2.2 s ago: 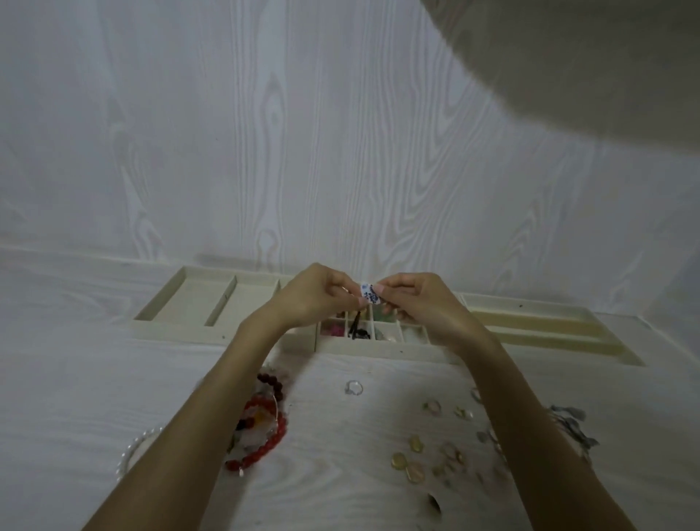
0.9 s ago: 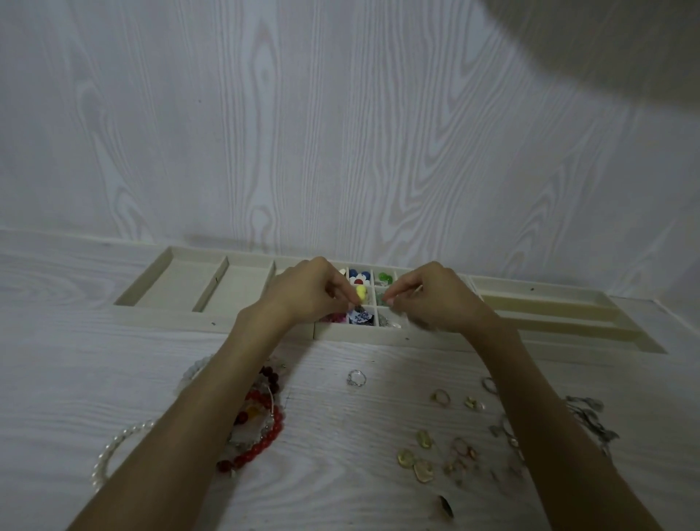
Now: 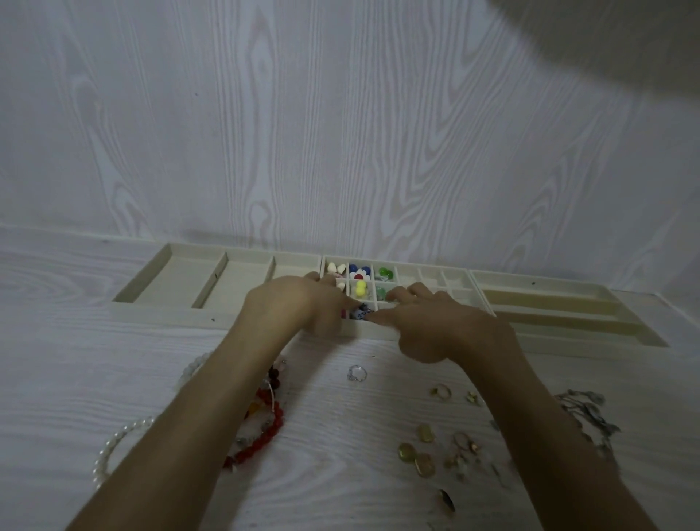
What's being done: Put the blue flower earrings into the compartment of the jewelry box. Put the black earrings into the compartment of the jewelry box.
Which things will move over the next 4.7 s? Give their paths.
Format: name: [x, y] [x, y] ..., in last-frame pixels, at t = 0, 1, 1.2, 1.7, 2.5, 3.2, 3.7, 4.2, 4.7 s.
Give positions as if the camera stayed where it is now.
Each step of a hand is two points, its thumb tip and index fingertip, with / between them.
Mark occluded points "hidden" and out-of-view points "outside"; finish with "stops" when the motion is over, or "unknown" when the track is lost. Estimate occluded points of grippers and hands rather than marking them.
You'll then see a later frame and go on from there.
round black earring with pale motif: [407, 451] [407, 451] [407, 451] [407, 451] [407, 451] [407, 451] [407, 451] [406, 377] [422, 352]
left hand: [325, 319]/[364, 298] [334, 314]/[364, 296] [342, 322]/[366, 300] [331, 316]/[358, 297] [368, 317]/[385, 305] [405, 455]/[426, 445] [407, 490]/[420, 457] [414, 396]/[419, 402] [427, 356]/[430, 353]
right hand: [404, 327]/[358, 305] [408, 320]/[362, 297] [409, 320]/[364, 297] [401, 313]/[357, 288] [463, 329]/[431, 324] [466, 449]/[437, 423] [440, 447]/[416, 433] [459, 407]/[441, 388] [438, 368]/[435, 358]

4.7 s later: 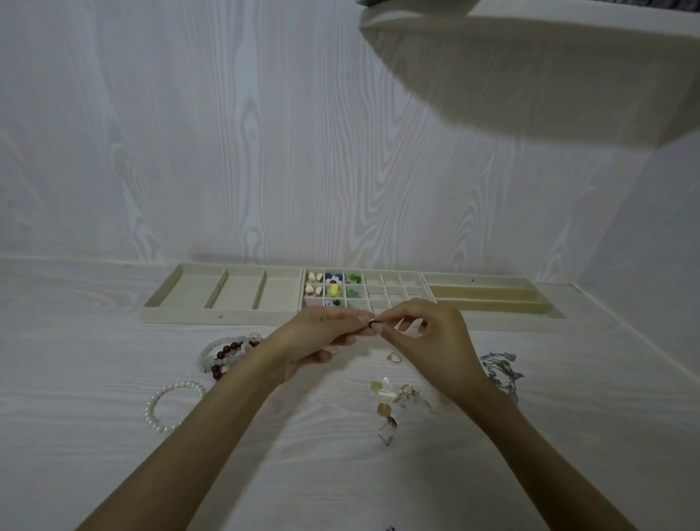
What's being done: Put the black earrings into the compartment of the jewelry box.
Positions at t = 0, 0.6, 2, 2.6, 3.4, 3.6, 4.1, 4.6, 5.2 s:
round black earring with pale motif: [372, 323] [368, 254] [378, 281] stops
round black earring with pale motif: [376, 385] [376, 385] [376, 385] [376, 385] [376, 385] [375, 379] [384, 346] [386, 339] [368, 259]
left hand: [369, 318]/[374, 319] [371, 250]/[374, 249] [377, 278]/[380, 278] [337, 311]/[346, 311] [373, 392]/[386, 367] [377, 387]/[379, 361] [378, 349]/[382, 357] [392, 338]/[401, 338] [365, 260]/[364, 254]
right hand: [376, 325]/[374, 319] [402, 251]/[394, 247] [418, 294]/[418, 273] [396, 297]/[383, 282] [416, 407]/[391, 381] [435, 407]/[409, 389] [474, 362]/[450, 355] [390, 333]/[388, 327] [402, 282]/[395, 264]

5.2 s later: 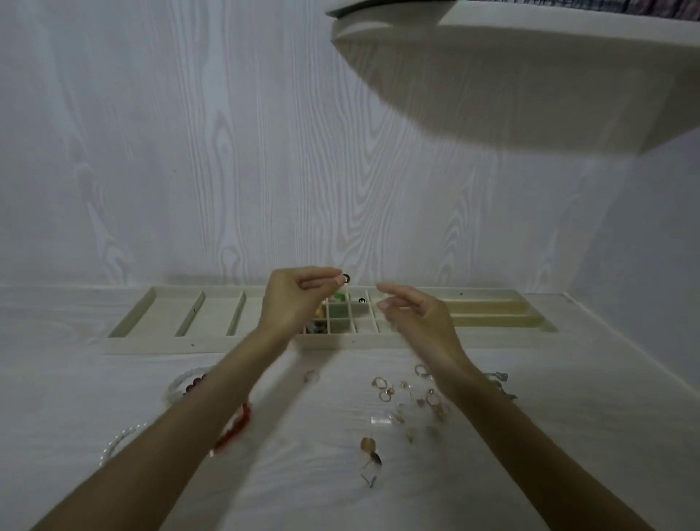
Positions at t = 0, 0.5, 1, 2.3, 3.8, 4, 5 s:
round black earring with pale motif: [346, 278] [356, 294] [354, 299] hidden [354, 300] stops
square black earring with gold back: [367, 445] hidden hidden hidden hidden hidden [350, 279]
left hand: [343, 279]/[342, 273] [359, 289]/[362, 287] [359, 296]/[359, 291] [356, 293]/[350, 292] [352, 448]/[369, 434] [351, 441]/[369, 422] [352, 278]/[354, 277]
right hand: [383, 301]/[375, 282] [387, 282]/[374, 284] [385, 278]/[363, 289] [377, 279]/[356, 294] [371, 442]/[365, 435] [375, 447]/[372, 428] [396, 300]/[382, 300]

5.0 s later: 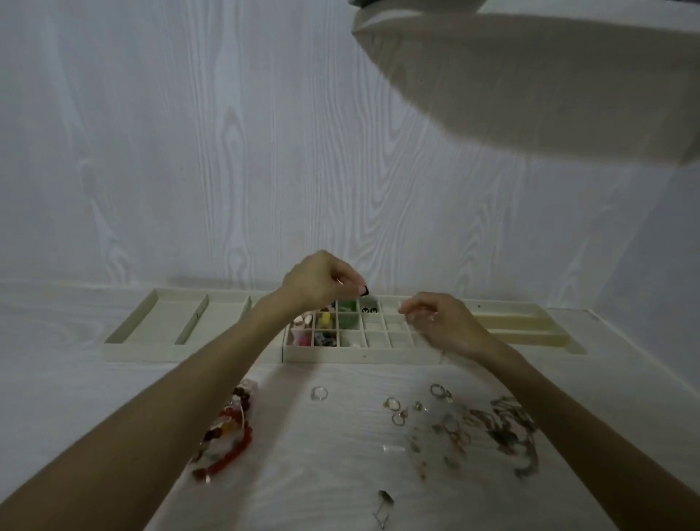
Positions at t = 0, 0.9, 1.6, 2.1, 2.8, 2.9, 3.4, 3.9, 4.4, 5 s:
square black earring with gold back: [364, 290] [377, 325] stops
square black earring with gold back: [385, 497] [385, 497] [387, 490] [383, 476] [383, 305] [381, 295] [369, 320] stops
left hand: [367, 290]/[369, 289] [380, 320]/[380, 316] [354, 462]/[361, 464] [374, 469]/[384, 464] [387, 306]/[386, 297] [384, 295]/[383, 287] [371, 316]/[376, 315] [374, 323]/[376, 315] [376, 319]/[369, 308] [370, 320]/[361, 303]
right hand: [412, 314]/[398, 314] [415, 332]/[401, 321] [387, 481]/[371, 472] [381, 487]/[385, 475] [389, 291]/[381, 301] [390, 289]/[382, 295] [412, 311]/[405, 306] [410, 304]/[392, 306] [402, 307]/[381, 310] [376, 319]/[374, 316]

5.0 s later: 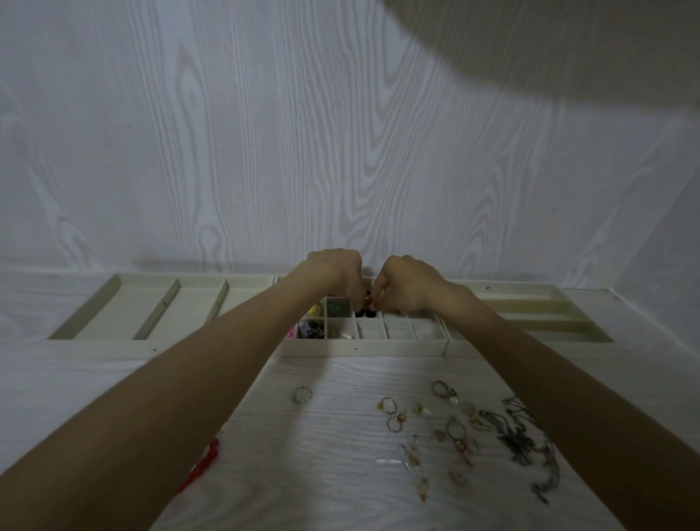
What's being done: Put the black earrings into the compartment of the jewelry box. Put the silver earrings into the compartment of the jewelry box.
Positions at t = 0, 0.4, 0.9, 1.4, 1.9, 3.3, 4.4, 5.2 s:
left hand: [363, 306]/[353, 287] [365, 307]/[351, 293] [351, 303]/[346, 298] [356, 302]/[352, 310] outside [388, 460]/[407, 396] [305, 383]/[336, 366] [426, 398]/[427, 391]
right hand: [370, 306]/[368, 302] [384, 289]/[367, 295] [385, 297]/[367, 310] [413, 310]/[394, 328] [460, 451]/[432, 433] [474, 447]/[450, 402] [510, 393]/[470, 375] [466, 387]/[454, 382]

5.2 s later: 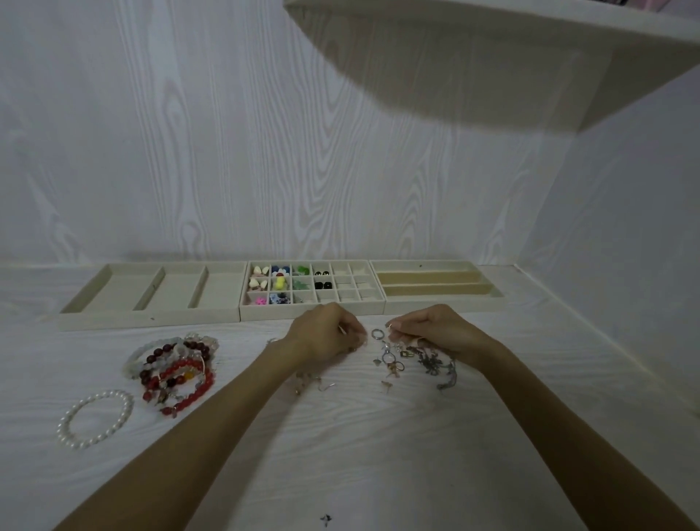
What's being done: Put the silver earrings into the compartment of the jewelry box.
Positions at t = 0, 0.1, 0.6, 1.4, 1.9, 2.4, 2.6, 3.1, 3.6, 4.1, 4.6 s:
small silver stud earring: hidden hidden [328, 334] [325, 310] [344, 255] [339, 267] [335, 269] stops
left hand: [366, 338]/[368, 335] [357, 345]/[360, 340] [327, 324]/[334, 325] [326, 300]/[319, 291] [344, 254]/[344, 245] [311, 263]/[327, 258] [314, 262]/[329, 258] [316, 263]/[330, 259] [324, 265]/[339, 263] [309, 289]/[329, 284] [335, 368]/[354, 352]
right hand: [393, 326]/[386, 326] [397, 324]/[388, 325] [357, 345]/[352, 347] [328, 306]/[324, 294] [343, 253]/[344, 247] [336, 266]/[336, 263] [333, 270]/[333, 267] [332, 271]/[333, 268] [350, 265]/[338, 271] [368, 301]/[356, 304] [386, 357]/[384, 355]

